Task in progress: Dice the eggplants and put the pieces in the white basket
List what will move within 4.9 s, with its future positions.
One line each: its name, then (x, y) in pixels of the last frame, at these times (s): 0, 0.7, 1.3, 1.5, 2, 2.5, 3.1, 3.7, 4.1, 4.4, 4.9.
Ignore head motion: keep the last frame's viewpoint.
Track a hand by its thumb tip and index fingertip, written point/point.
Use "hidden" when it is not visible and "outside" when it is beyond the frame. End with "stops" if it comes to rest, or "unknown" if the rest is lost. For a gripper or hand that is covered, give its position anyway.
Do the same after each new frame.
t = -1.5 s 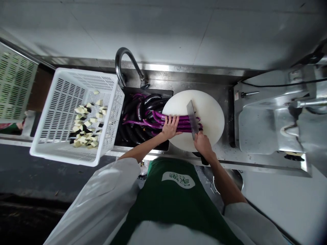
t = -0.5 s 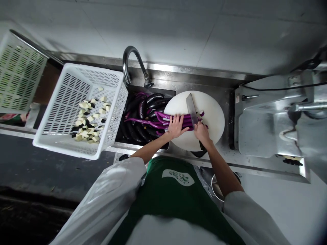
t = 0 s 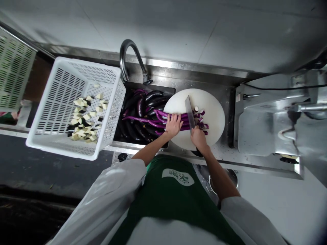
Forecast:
steel cleaver: (190, 114) (184, 113) (183, 118) (181, 113) (188, 117) (185, 116) (181, 116) (185, 114) (187, 112) (180, 110) (184, 113)
bunch of long purple eggplants: (179, 121) (174, 121) stops
left hand: (182, 122)/(180, 114) (182, 121)/(181, 115) (179, 121)/(180, 117) (179, 120)/(180, 116) (182, 129)/(180, 114) (180, 123)/(176, 113) (177, 120)/(176, 115) (177, 128)/(173, 114) (181, 124)/(176, 112) (179, 122)/(176, 113) (179, 127)/(176, 115)
right hand: (192, 130)/(193, 130) (188, 128)/(189, 128) (187, 133)/(187, 133) (184, 128)/(185, 128) (193, 131)/(193, 131) (188, 130)/(189, 130) (187, 131)/(188, 131) (190, 126)/(191, 127) (191, 128)/(192, 128) (184, 125)/(185, 126) (189, 125)/(191, 125)

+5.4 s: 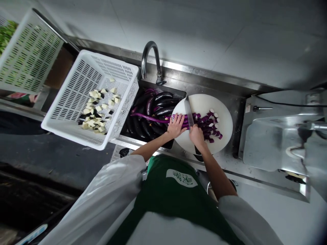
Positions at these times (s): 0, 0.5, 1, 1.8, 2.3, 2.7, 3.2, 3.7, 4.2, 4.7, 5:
steel cleaver: (189, 114) (188, 117) (187, 117) (190, 119) (189, 117) (187, 115) (182, 115) (184, 114) (177, 114) (194, 117) (205, 128)
left hand: (187, 128)/(184, 116) (183, 125)/(181, 115) (179, 130)/(181, 120) (186, 127)/(186, 117) (183, 126)/(181, 116) (182, 126)/(181, 116) (182, 126)/(181, 117) (175, 126)/(176, 125) (178, 127)/(177, 119) (181, 124)/(180, 116) (181, 121)/(179, 113)
right hand: (192, 129)/(192, 129) (190, 132)/(190, 133) (191, 125)/(190, 128) (192, 133)/(193, 133) (192, 132)/(193, 133) (189, 129)/(190, 130) (184, 129)/(186, 130) (186, 129)/(188, 130) (181, 129)/(183, 129) (199, 134)/(201, 136) (212, 147)/(215, 148)

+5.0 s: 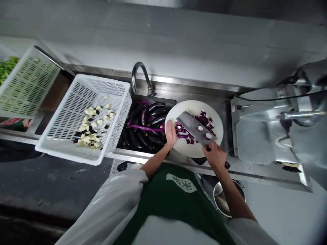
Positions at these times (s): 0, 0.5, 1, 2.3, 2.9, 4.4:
steel cleaver: (196, 130) (140, 137) (125, 130) (214, 148) (199, 152) (155, 131)
diced purple eggplant pieces: (198, 128) (198, 128) hidden (198, 128) (196, 128) (151, 116)
left hand: (173, 127)/(171, 119) (151, 149)/(150, 134) (100, 144)/(89, 132) (194, 142)/(188, 129) (200, 145)/(194, 132) (160, 132)/(155, 119)
right hand: (205, 147)/(208, 148) (154, 143)/(157, 142) (138, 137)/(141, 135) (211, 157)/(213, 162) (195, 157)/(197, 160) (150, 148)/(155, 148)

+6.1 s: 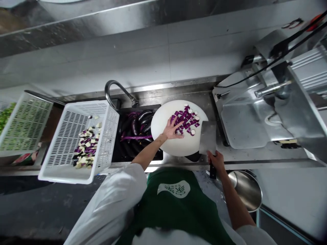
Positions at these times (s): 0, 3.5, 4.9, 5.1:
steel cleaver: hidden (209, 133) (188, 126) (176, 125)
diced purple eggplant pieces: (185, 120) (185, 115) (187, 122) (176, 120)
left hand: (183, 138)/(182, 121) (175, 118)/(174, 109) (191, 131)/(191, 120) (180, 130)/(179, 118)

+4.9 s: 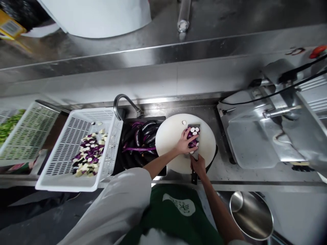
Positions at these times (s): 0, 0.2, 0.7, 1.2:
steel cleaver: (194, 143) (182, 142) (70, 149) (167, 146)
diced purple eggplant pieces: (193, 137) (182, 136) (77, 152) (81, 161)
left hand: (197, 148)/(197, 136) (187, 147)/(186, 134) (75, 152)/(70, 148) (98, 168)/(103, 173)
right hand: (189, 154)/(193, 159) (179, 156)/(183, 160) (86, 159)/(88, 157) (173, 161)/(177, 163)

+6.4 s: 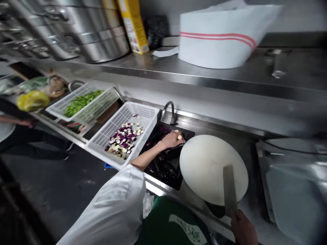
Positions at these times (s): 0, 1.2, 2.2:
steel cleaver: (230, 192) (235, 193) (204, 181)
left hand: (183, 140)/(182, 138) (196, 163)/(196, 159) (194, 168)/(194, 166)
right hand: (231, 210)/(229, 215) (234, 213)/(231, 215) (212, 206)/(211, 207)

